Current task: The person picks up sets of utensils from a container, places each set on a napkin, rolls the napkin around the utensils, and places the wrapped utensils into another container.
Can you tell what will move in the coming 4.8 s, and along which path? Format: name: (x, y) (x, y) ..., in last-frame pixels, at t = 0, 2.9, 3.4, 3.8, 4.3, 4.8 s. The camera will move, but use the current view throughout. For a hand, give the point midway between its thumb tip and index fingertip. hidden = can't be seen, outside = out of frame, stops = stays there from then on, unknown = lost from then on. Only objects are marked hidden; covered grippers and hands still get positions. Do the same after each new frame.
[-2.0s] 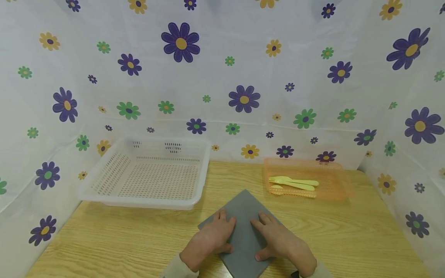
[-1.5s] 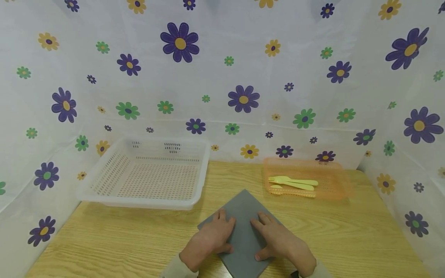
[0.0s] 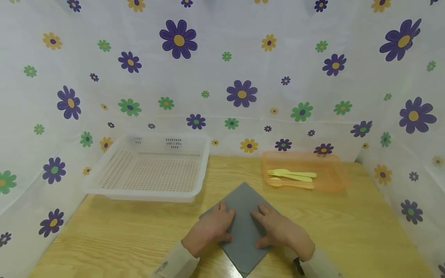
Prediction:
yellow plastic knife: (292, 176) hidden hidden hidden (286, 151) (281, 148)
left hand: (225, 221) (255, 175) (255, 174) (256, 175) (255, 174) (248, 175)

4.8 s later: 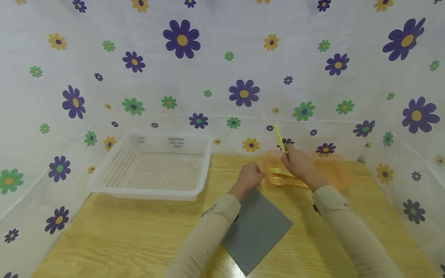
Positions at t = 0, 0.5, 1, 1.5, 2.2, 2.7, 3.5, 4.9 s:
yellow plastic knife: (283, 148) (270, 148) (252, 161) (246, 178) (244, 192) (245, 199) (243, 203) (242, 204)
left hand: (250, 174) (240, 174) (232, 184) (230, 197) (228, 205) (228, 208) stops
right hand: (273, 152) (259, 153) (243, 166) (237, 182) (239, 193) (238, 201) (234, 206) (235, 207)

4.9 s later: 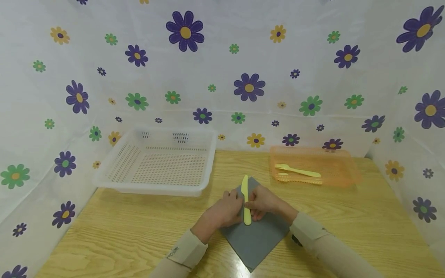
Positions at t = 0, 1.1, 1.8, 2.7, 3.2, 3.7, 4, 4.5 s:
left hand: (233, 206) (232, 207) (233, 207) (233, 207) (233, 207) (233, 206) (233, 207) (242, 197)
right hand: (240, 203) (239, 203) (241, 205) (242, 202) (243, 208) (249, 211) (251, 212) (258, 201)

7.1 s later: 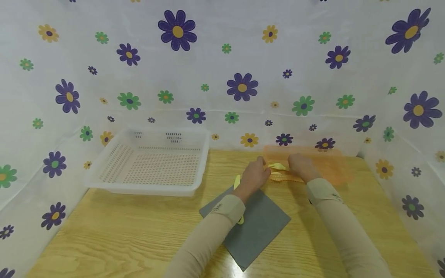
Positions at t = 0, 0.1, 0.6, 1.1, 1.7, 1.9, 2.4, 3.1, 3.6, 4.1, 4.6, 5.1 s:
yellow plastic fork: hidden hidden hidden (287, 155) (287, 152) (286, 153) (279, 153) (263, 156) (253, 175) (249, 193) (246, 198) (244, 200)
left hand: (257, 165) (257, 165) (257, 165) (257, 166) (256, 167) (255, 167) (249, 169) (233, 175) (229, 188) (228, 198) (228, 206) (228, 205)

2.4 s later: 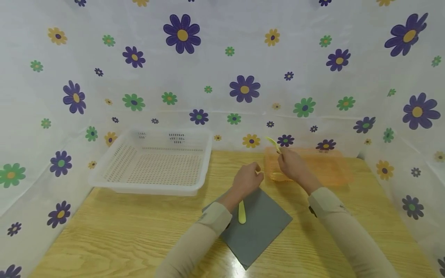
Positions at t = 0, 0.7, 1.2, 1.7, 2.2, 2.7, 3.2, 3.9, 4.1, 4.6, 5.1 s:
yellow plastic fork: (280, 154) (265, 157) (255, 175) (251, 193) (248, 198) stops
left hand: (251, 170) (235, 175) (232, 188) (230, 198) (230, 206) (230, 205) (231, 204) (231, 204) (231, 204) (231, 204) (228, 209)
right hand: (268, 153) (254, 157) (244, 174) (243, 192) (241, 197) (238, 199) (239, 201) (241, 202) (242, 202) (245, 205) (249, 212)

